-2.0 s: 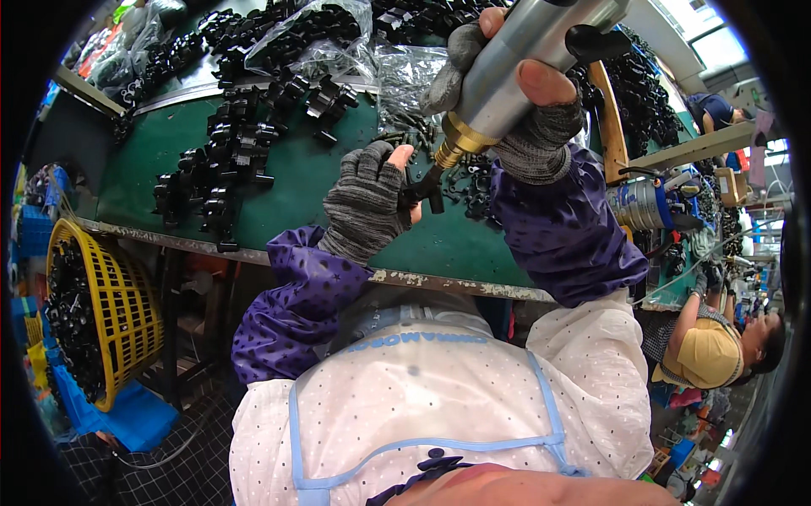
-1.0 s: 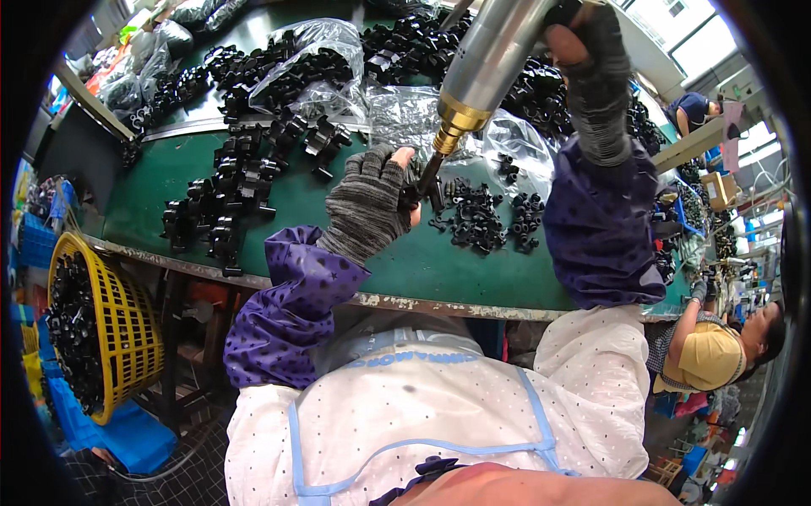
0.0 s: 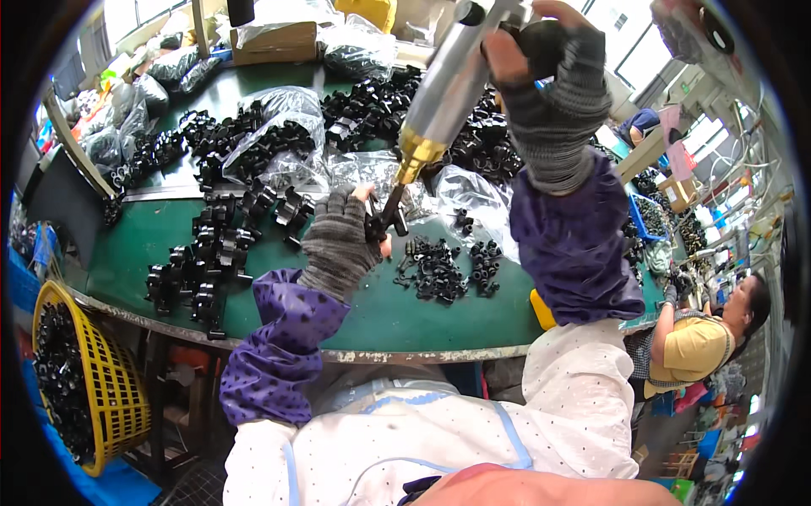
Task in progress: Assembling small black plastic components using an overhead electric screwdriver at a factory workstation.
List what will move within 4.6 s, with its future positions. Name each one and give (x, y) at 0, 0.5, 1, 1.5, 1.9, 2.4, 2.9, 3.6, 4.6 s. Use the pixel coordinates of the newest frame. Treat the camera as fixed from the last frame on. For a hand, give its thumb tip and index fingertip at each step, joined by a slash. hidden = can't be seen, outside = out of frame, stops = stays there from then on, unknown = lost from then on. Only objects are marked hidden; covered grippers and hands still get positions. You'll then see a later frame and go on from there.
silver electric screwdriver with brass collar: (450, 82) (459, 107) (449, 124) (448, 128) (452, 129) (449, 136) (427, 138) stops
black plastic clamp assembly: (381, 224) (387, 230) (387, 239) (390, 245) (391, 247) (390, 250) (362, 297) (358, 297) (355, 300)
left hand: (381, 232)/(371, 184) (385, 242)/(377, 190) (386, 248)/(378, 199) (388, 255)/(382, 203) (391, 257)/(385, 204) (387, 261)/(383, 207) (360, 309)/(353, 263) (349, 319)/(358, 292) (346, 318)/(355, 289)
right hand: (482, 48)/(516, 8) (551, 78)/(537, 46) (488, 112)/(444, 64) (496, 117)/(433, 90) (484, 122)/(428, 96) (501, 121)/(430, 94) (429, 176)/(424, 164) (376, 280)/(370, 284) (424, 262)/(412, 241)

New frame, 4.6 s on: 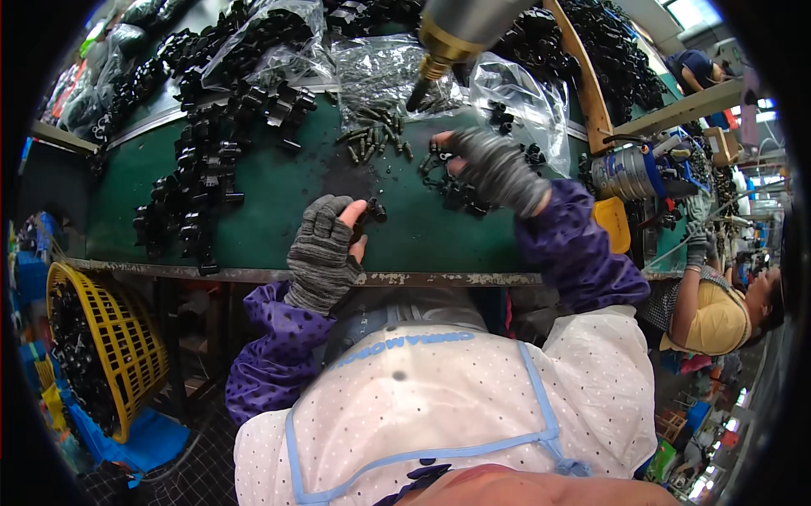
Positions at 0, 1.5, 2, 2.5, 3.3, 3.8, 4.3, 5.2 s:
black plastic clamp assembly: (367, 215) (374, 226) (379, 189) hidden hidden hidden hidden hidden
black plastic clamp assembly: hidden hidden hidden hidden (351, 195) (351, 203) (355, 203) (373, 162)
left hand: (357, 236)/(366, 202) (361, 220)/(358, 194) (364, 186)/(367, 167) (311, 118)/(307, 93) (339, 224)/(345, 173) (348, 214)/(336, 166) (354, 210)/(341, 167) (370, 171)/(360, 120)
right hand: (455, 167)/(440, 141) (377, 192)/(376, 180) (400, 191)/(391, 150) (524, 26)/(521, 32) (388, 132)/(382, 124) (370, 196)/(359, 180) (370, 211)/(363, 188) (511, 97)/(493, 46)

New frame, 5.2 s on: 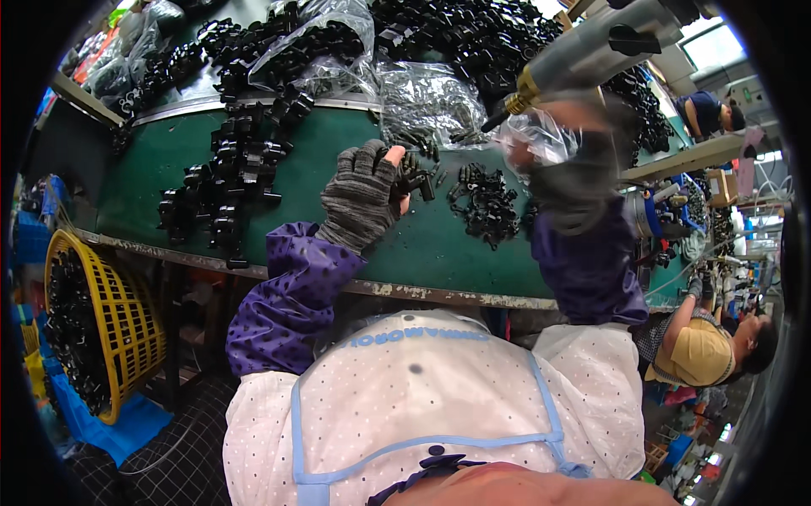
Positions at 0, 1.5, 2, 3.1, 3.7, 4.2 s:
black plastic clamp assembly: (408, 185) (405, 219) (407, 210) (400, 208) (395, 198) (405, 208)
left hand: (403, 192)/(402, 146) (391, 235)/(402, 190) (393, 226)/(405, 195) (393, 226)/(414, 204) (389, 204)/(387, 178) (404, 214)/(413, 192)
right hand: (548, 156)/(538, 109) (450, 176)/(458, 132) (440, 198)/(442, 185) (428, 210)/(418, 197) (490, 166)/(485, 152) (412, 183)/(413, 163)

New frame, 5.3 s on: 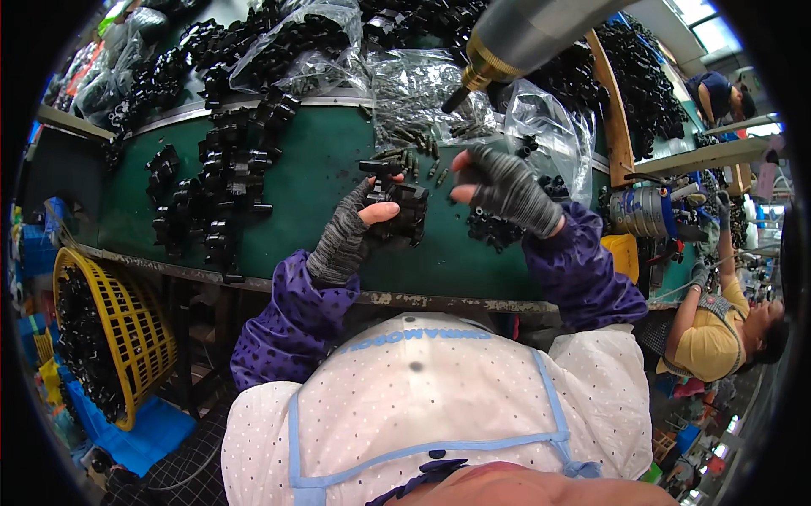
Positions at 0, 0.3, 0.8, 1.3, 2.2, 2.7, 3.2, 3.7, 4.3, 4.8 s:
silver electric screwdriver with brass collar: (539, 25) (539, 25) (539, 25) (539, 25) (539, 25) (539, 25) (539, 25) (539, 25) (560, 28) (515, 74)
black plastic clamp assembly: (398, 205) (406, 205) (413, 214) hidden hidden hidden hidden hidden hidden hidden
black plastic clamp assembly: hidden hidden hidden hidden (335, 220) (362, 221) (366, 205) (381, 199) (403, 192) (415, 195)
left hand: (389, 204)/(399, 178) (399, 197)/(412, 176) (406, 204)/(422, 187) (323, 166)/(298, 123) (332, 237)/(303, 206) (348, 236)/(371, 183) (364, 225)/(355, 176) (380, 214)/(373, 164) (398, 202)/(394, 153) (410, 205)/(408, 151)
right hand: (452, 195)/(454, 164) (438, 179)/(432, 145) (414, 182)/(406, 154) (511, 144)/(506, 144) (516, 48)/(555, 36) (531, 51)/(520, 35) (425, 172)/(412, 162) (395, 200)/(392, 177) (587, 10)/outside (523, 77)/(467, 14)

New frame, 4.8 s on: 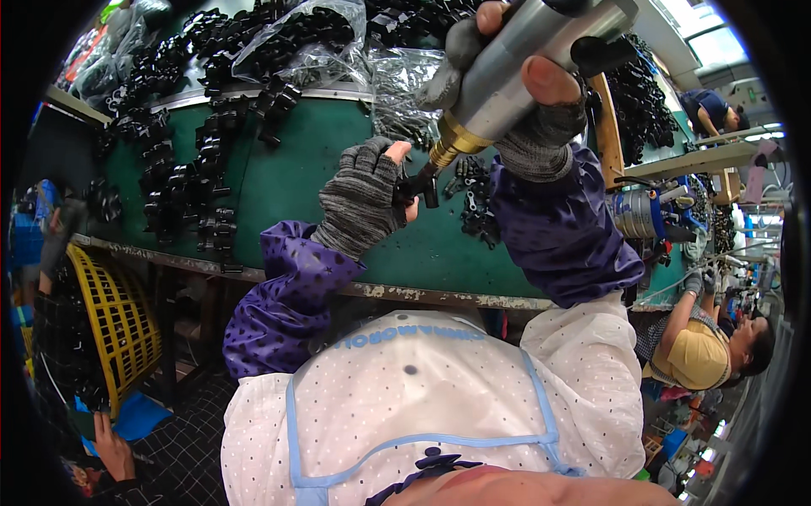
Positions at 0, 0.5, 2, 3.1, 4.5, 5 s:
silver electric screwdriver with brass collar: (513, 73) (614, 23) stops
black plastic clamp assembly: (411, 187) (388, 202) (382, 195) (390, 208) hidden hidden
left hand: (405, 197)/(406, 143) (375, 221)/(387, 183) (370, 221)/(383, 175) (381, 208)/(401, 187) (240, 224)/(233, 207) (324, 223)/(307, 196)
right hand: (526, 71)/(475, 13) (445, 207)/(450, 188) (488, 168)/(483, 150) (395, 178)/(394, 159) (569, 68)/(566, 72) (420, 156)/(410, 143)

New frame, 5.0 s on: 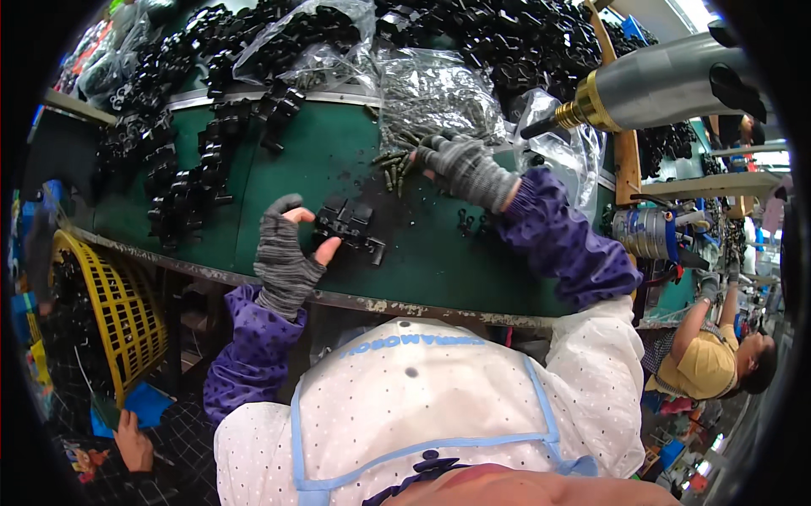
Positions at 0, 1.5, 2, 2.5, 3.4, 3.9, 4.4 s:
silver electric screwdriver with brass collar: (665, 83) (639, 60) (569, 106) (564, 61) stops
black plastic clamp assembly: (347, 228) (414, 204) (417, 216) (401, 233) (403, 223) (400, 227) (406, 224)
left hand: (330, 235)/(312, 208) (403, 212)/(399, 156) (408, 218)/(405, 163) (387, 241)/(399, 192) (385, 244)/(410, 221) (386, 243)/(408, 220) (386, 241)/(404, 207)
right hand: (432, 166)/(423, 152) (667, 64)/(644, 2) (612, 124)/(535, 28) (471, 188)/(466, 143) (425, 212)/(418, 206) (421, 224)/(409, 208) (533, 159)/(548, 157)

